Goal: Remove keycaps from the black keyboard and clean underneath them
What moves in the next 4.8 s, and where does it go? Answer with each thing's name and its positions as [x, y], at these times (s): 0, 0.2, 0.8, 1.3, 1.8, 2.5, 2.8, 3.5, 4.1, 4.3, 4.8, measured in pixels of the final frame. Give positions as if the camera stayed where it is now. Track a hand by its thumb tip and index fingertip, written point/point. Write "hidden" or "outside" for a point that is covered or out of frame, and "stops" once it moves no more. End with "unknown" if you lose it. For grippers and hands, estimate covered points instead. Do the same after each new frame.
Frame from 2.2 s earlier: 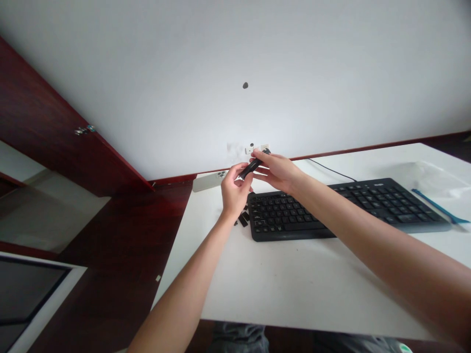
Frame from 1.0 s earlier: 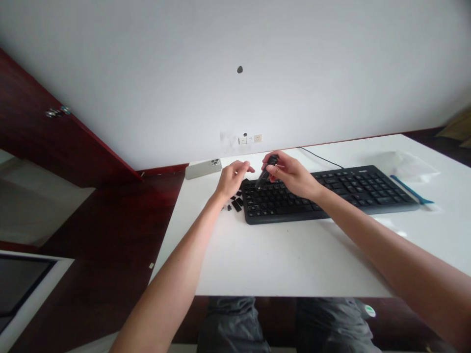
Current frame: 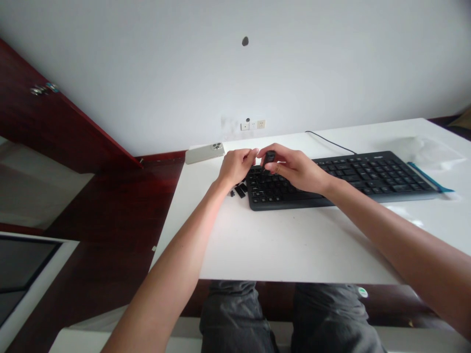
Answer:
left hand: [259, 149]/[253, 166] [259, 149]/[254, 167] [252, 154]/[254, 161] [255, 155]/[255, 163] [257, 157]/[256, 165] [257, 182]/[259, 182] [257, 181]/[255, 181] [255, 181]/[252, 184] [256, 178]/[252, 179] [256, 180]/[252, 178] [253, 177]/[250, 175]
right hand: [266, 167]/[257, 160] [264, 167]/[255, 163] [263, 167]/[268, 158] [267, 165]/[273, 158] [263, 170]/[271, 159] [269, 167]/[264, 153] [269, 170]/[258, 157] [270, 166]/[258, 157] [273, 162]/[261, 152] [273, 162]/[262, 151] [269, 173]/[263, 166]

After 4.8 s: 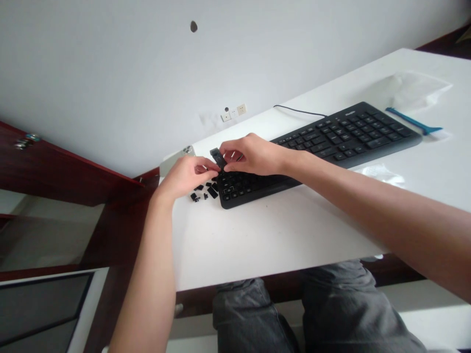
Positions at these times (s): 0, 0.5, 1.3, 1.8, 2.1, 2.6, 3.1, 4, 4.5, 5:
black keycap puller: [219, 159] [221, 161] [237, 156] [229, 159] [227, 159] [228, 160] [225, 161] [217, 164] [220, 163] [221, 149]
left hand: [218, 176]/[217, 173] [215, 175]/[218, 153] [212, 171]/[217, 156] [215, 173]/[221, 157] [220, 174]/[223, 158] [223, 180]/[227, 161] [230, 178]/[229, 173] [230, 178]/[230, 175] [207, 171]/[213, 162] [211, 175]/[221, 169]
right hand: [228, 168]/[221, 163] [231, 174]/[226, 173] [233, 172]/[233, 165] [231, 174]/[229, 169] stops

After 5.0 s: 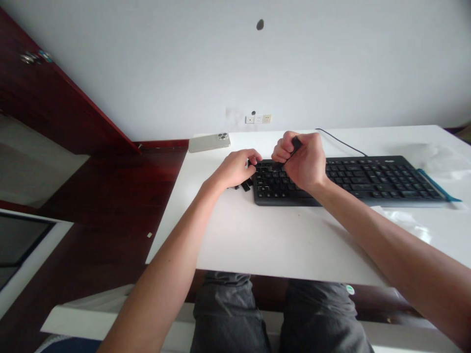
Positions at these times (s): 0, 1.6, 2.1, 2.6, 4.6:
black keycap puller: [294, 147] hidden [277, 159] stops
left hand: [249, 168]/[260, 165] [252, 173]/[266, 170] [252, 174]/[264, 172] [256, 174]/[265, 172] [266, 187]/[266, 172]

